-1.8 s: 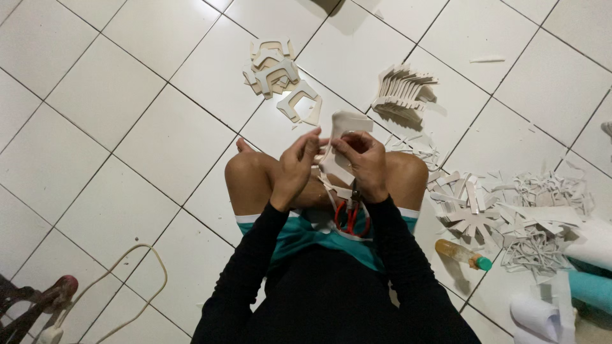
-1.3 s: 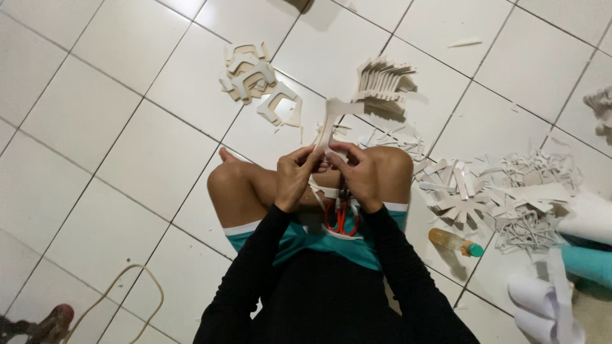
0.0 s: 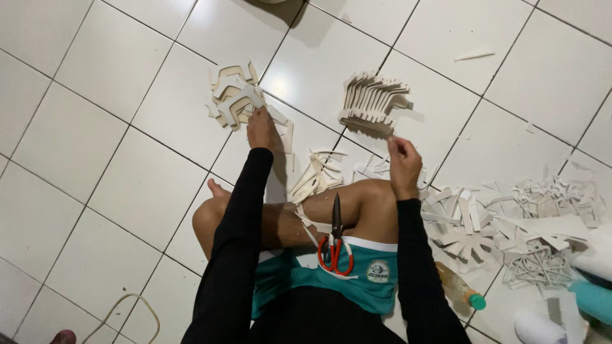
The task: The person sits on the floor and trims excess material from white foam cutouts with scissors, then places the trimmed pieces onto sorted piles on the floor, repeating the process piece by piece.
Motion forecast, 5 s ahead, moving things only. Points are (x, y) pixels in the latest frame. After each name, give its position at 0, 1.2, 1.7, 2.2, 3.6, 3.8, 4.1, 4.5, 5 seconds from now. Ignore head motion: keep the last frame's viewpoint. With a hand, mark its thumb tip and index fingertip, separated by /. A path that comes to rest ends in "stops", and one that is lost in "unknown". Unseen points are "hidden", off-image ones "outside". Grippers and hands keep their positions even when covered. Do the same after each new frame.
white U-shaped foam cutout: (271, 113) (343, 199) (295, 160) (308, 177) (314, 174) (309, 175) (334, 156) (381, 156) (401, 108)
left hand: (273, 112)/(267, 102) (305, 180)/(318, 172) (279, 179)/(282, 166) (292, 194)/(288, 185) (301, 167)/(304, 154) (295, 163)/(303, 151) (315, 187)/(319, 180) (338, 189)/(335, 171) (340, 137)/(327, 116)
right hand: (392, 138)/(392, 136) (325, 163)/(316, 167) (345, 161)/(330, 142) (336, 165)/(337, 144) (309, 200)/(318, 184) (314, 191)/(315, 183) (330, 172)/(331, 168) (374, 161)/(377, 153) (387, 112)/(384, 103)

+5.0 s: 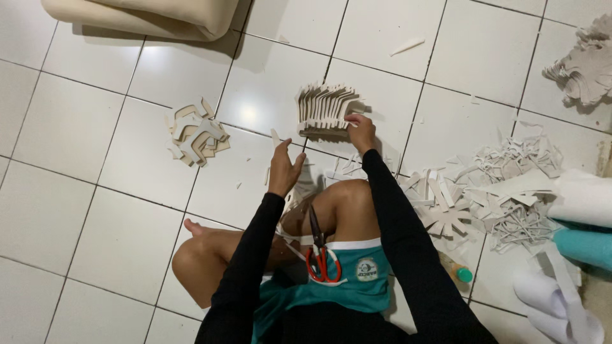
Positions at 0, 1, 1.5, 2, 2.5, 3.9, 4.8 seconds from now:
white U-shaped foam cutout: (199, 134) (200, 128) (257, 167) (297, 224) (264, 197) (273, 200) (364, 116)
left hand: (306, 149)/(290, 131) (217, 127)/(209, 105) (264, 160)/(261, 148) (276, 198)/(289, 187) (261, 204)/(232, 193) (261, 176)/(271, 178) (298, 178)/(294, 168)
right hand: (345, 115)/(341, 108) (314, 174)/(315, 169) (269, 167)/(274, 147) (285, 176)/(281, 184) (296, 174)/(294, 160) (284, 211)/(284, 195) (353, 119)/(357, 114)

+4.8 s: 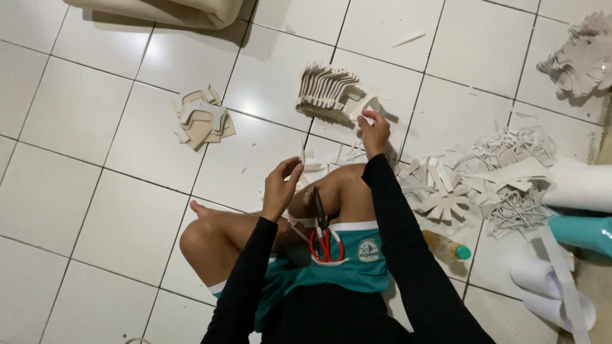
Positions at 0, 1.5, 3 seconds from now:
white U-shaped foam cutout: (203, 109) (200, 109) (292, 198)
left hand: (302, 164)/(297, 156) (227, 122)/(232, 104) (271, 185)/(283, 175)
right hand: (356, 109)/(360, 105) (290, 157)/(292, 151) (286, 164)/(284, 171)

